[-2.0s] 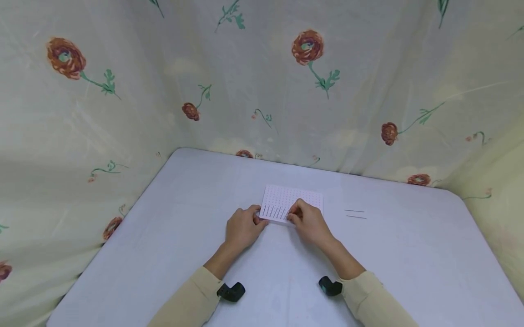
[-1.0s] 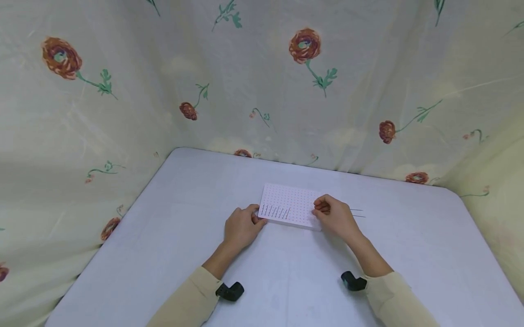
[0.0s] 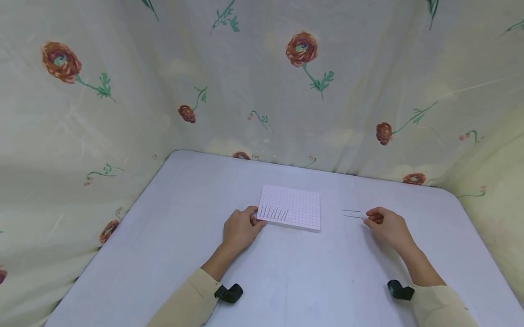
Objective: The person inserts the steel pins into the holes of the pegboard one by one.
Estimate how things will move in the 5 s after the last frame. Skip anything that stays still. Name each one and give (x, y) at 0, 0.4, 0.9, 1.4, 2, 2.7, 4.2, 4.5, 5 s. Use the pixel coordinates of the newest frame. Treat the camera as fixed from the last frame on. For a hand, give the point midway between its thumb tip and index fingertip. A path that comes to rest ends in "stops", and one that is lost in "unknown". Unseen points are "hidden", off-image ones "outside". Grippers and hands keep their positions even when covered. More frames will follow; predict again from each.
thin steel pin: (353, 217) (353, 217) (353, 217) (353, 217) (351, 216) (363, 214) (356, 207) (341, 206) (315, 206)
right hand: (364, 216) (370, 219) (368, 219) (360, 216) (360, 218) (366, 213) (360, 198) (345, 196) (320, 199)

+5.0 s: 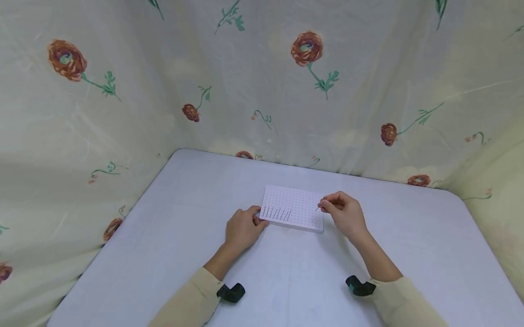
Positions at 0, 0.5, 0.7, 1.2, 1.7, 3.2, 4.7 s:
thin steel pin: (318, 207) (298, 213) (296, 215) stops
right hand: (324, 200) (305, 207) (303, 208) (299, 212) (297, 213) (364, 213) (371, 216)

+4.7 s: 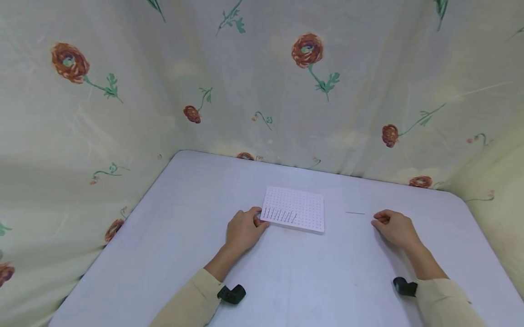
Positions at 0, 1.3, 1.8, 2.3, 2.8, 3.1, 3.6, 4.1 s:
thin steel pin: (355, 213) (353, 212) (361, 208) (353, 211) (344, 207) (330, 207) (307, 213) (297, 218)
right hand: (372, 218) (362, 216) (366, 209) (358, 206) (351, 198) (336, 196) (312, 204) (304, 212)

